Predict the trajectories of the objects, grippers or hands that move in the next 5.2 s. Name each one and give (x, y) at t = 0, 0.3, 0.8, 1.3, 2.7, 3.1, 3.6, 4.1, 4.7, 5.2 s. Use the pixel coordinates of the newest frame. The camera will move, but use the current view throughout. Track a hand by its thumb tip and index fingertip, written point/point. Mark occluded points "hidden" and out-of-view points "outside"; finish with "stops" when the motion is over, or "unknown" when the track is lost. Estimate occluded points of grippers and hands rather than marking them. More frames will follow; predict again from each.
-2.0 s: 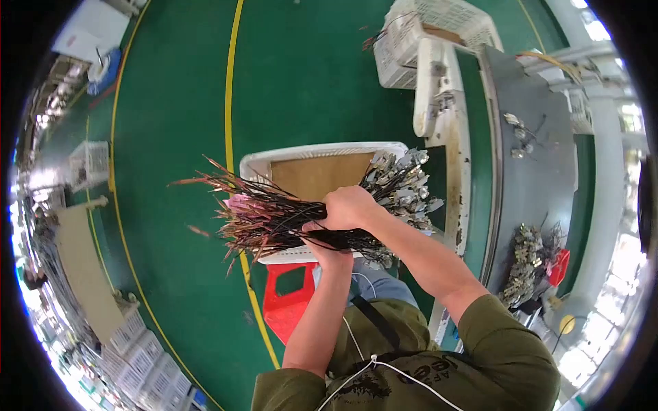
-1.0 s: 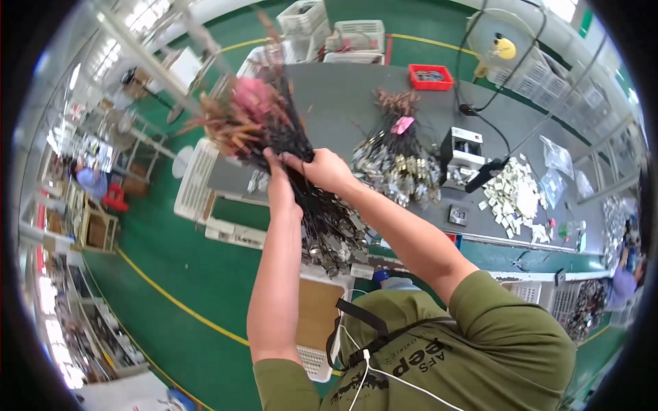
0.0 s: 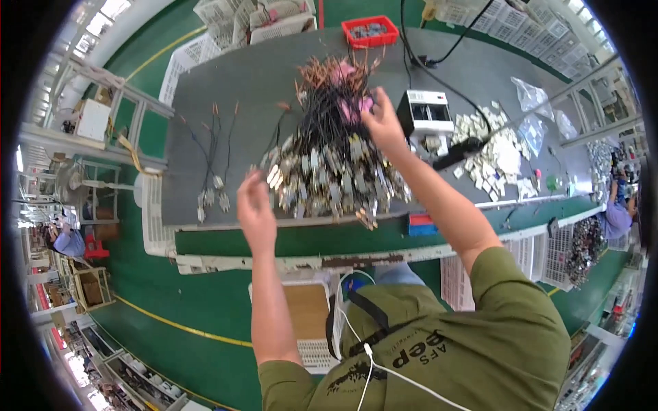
white cloth: (507, 154) (507, 154) (507, 154) (507, 154) (490, 149) (524, 128) stops
clear plastic bottle: (556, 183) (556, 183) (556, 183) (556, 183) (556, 183) (556, 183) (556, 183) (555, 174) (578, 180) (531, 203)
white bottle cap: hidden (571, 173) (571, 173) (571, 173) (571, 173) (571, 173) (571, 173) (570, 171) (594, 178) (547, 195)
left hand: (262, 188)/(258, 176) (269, 305)/(265, 299) (324, 332)/(325, 331) (330, 304)/(331, 301) (374, 294)/(371, 295) (387, 282)/(383, 281) (383, 276)/(379, 276) (381, 280)/(380, 280) (451, 253)/(446, 248) (519, 216)/(506, 188)
right hand: (362, 112)/(379, 90) (415, 196)/(426, 163) (432, 274)/(431, 256) (465, 278)/(459, 278) (503, 159)/(499, 152) (522, 149)/(531, 134) (541, 183)/(557, 188) (543, 168)/(553, 173) (552, 182)/(562, 172) (514, 222)/(526, 178)

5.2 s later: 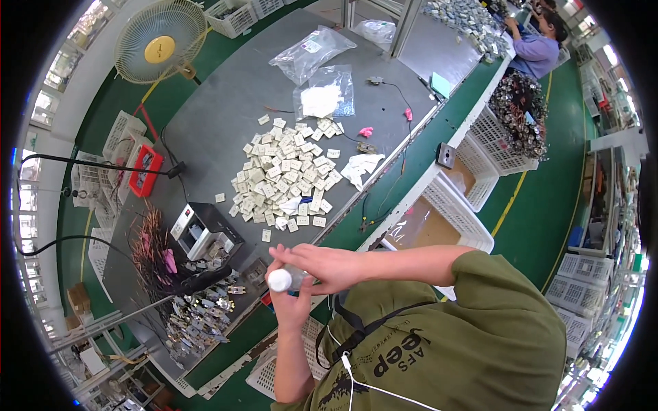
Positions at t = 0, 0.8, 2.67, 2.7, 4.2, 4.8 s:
clear plastic bottle: (290, 277) (280, 276) (266, 385) (266, 387) (239, 410) (245, 410)
white bottle cap: (279, 279) (265, 289) (272, 380) (272, 381) outside outside
single metal switch with black wire: (366, 148) (348, 155) (199, 305) (195, 302) hidden hidden
left hand: (311, 277)/(280, 255) (296, 281)/(269, 270) (296, 359)/(270, 360) (295, 360)/(269, 360) outside outside/(239, 410)
right hand: (306, 290)/(275, 246) (351, 160)/(349, 152) (214, 317)/(208, 295) (208, 312)/(202, 288) (285, 388)/(245, 377) (282, 384)/(247, 372)

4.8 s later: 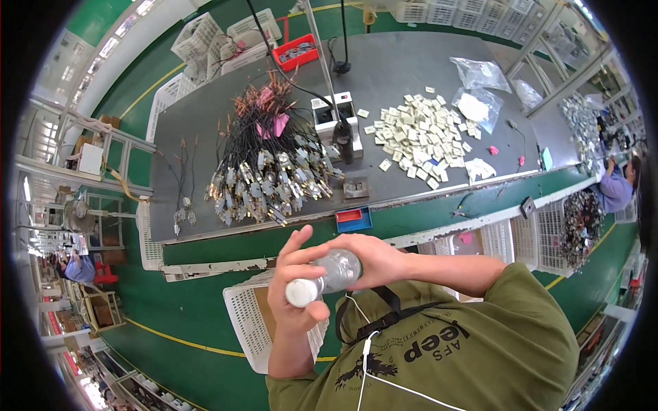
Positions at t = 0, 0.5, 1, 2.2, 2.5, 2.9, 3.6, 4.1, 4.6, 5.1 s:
clear plastic bottle: (331, 273) (407, 232) (423, 211) (318, 271) (319, 274) (320, 274) (320, 272) (319, 264) (328, 245) (336, 231)
white bottle cap: (300, 293) (312, 254) (317, 237) stops
left hand: (329, 320)/(318, 271) (308, 240)/(304, 231) (331, 236)/(319, 224) (334, 278)/(308, 261) (335, 280)/(309, 263) (337, 280)/(310, 264) (337, 277)/(310, 260) (336, 269)/(309, 250) (343, 251)/(320, 230) (349, 239)/(327, 215)
right hand: (342, 287)/(324, 247) (394, 254)/(405, 214) (409, 232)/(419, 194) (363, 225)/(359, 212) (362, 225)/(360, 211) (361, 223)/(361, 212) (362, 225)/(362, 214) (368, 219)/(367, 207) (379, 218)/(374, 202) (384, 218)/(373, 200)

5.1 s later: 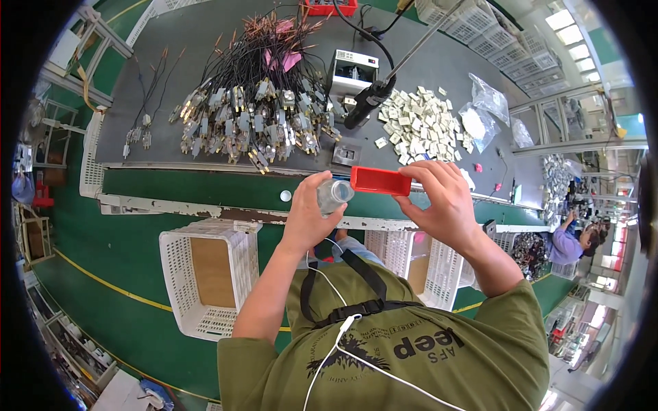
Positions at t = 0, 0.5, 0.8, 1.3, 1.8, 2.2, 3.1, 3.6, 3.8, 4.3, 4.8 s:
clear plastic bottle: (331, 195) (334, 191) (337, 192) (342, 192) (344, 192) (344, 192) (335, 199) (333, 198) (336, 201) (292, 255) (260, 267)
small red tray: (381, 181) (384, 177) (386, 176) (389, 174) (390, 176) (391, 178) (415, 179) (480, 188) (494, 178) stops
left hand: (341, 208)/(327, 174) (345, 203)/(330, 170) (346, 204)/(331, 170) (348, 205)/(334, 170) (351, 206)/(336, 170) (351, 206)/(337, 170) (345, 211)/(333, 176) (344, 211)/(328, 178) (345, 213)/(330, 182) (310, 260)/(279, 241) (280, 271)/(248, 253)
right hand: (405, 197)/(406, 174) (410, 192)/(409, 168) (415, 191)/(413, 167) (419, 189)/(416, 166) (422, 192)/(416, 171) (423, 195)/(413, 182) (416, 196)/(429, 179) (474, 191)/(479, 197) (471, 190)/(484, 190) (320, 206)/(303, 193) (283, 205)/(273, 200)

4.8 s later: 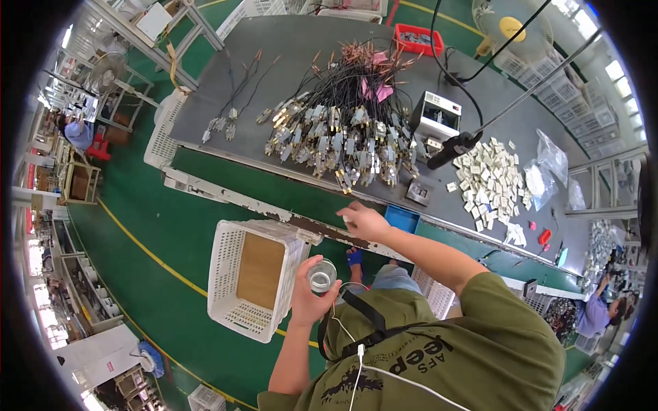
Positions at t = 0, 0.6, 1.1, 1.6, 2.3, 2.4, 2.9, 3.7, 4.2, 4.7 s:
clear plastic bottle: (322, 275) (352, 240) (370, 244) (376, 253) (416, 275) (429, 272) (465, 259) (541, 237) (554, 221) (552, 221)
white bottle cap: (347, 218) (359, 253) (379, 266) (381, 279) (441, 304) (466, 296) (509, 266) (565, 238) (568, 221) hidden
left hand: (338, 284)/(315, 259) (362, 261)/(350, 225) (372, 265)/(361, 231) (383, 279)/(377, 239) (426, 298)/(433, 254) (427, 294)/(440, 260) (479, 282)/(486, 241) (507, 244)/(518, 221) (427, 242)/(426, 231) (371, 259)/(368, 267)
right hand: (352, 225)/(344, 217) (371, 267)/(373, 255) (380, 282)/(380, 251) (376, 284)/(364, 256) (414, 319)/(404, 292) (435, 309)/(421, 283) (502, 286)/(514, 235) (560, 225)/(556, 231) (567, 209)/(568, 215) (574, 218)/(581, 223)

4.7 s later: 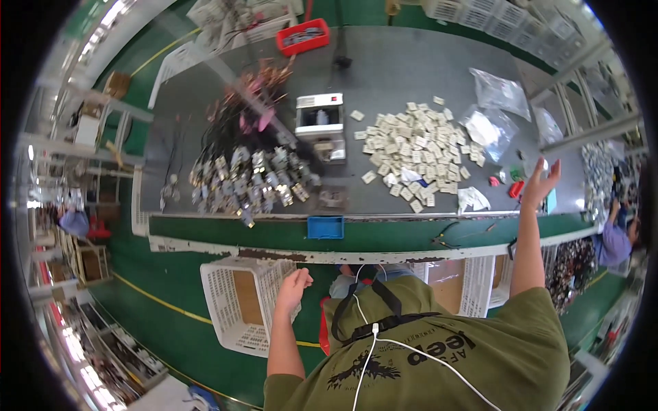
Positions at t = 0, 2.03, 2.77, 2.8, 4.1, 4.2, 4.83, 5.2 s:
red plastic stool: (325, 324) (331, 309) hidden hidden (343, 259) stops
left hand: (307, 272)/(309, 279) (350, 289)/(346, 273) (308, 265)/(303, 254) (306, 265)/(302, 255) (325, 279)/(332, 275) (337, 281)/(344, 276) (347, 289)/(347, 285) (346, 292)/(348, 288)
right hand: (540, 159)/(554, 161) (348, 226)/(336, 218) (355, 214)/(347, 197) (359, 209)/(351, 190) (387, 298)/(388, 291) (385, 301)/(385, 297) (386, 291)/(395, 286) (385, 295)/(389, 292)

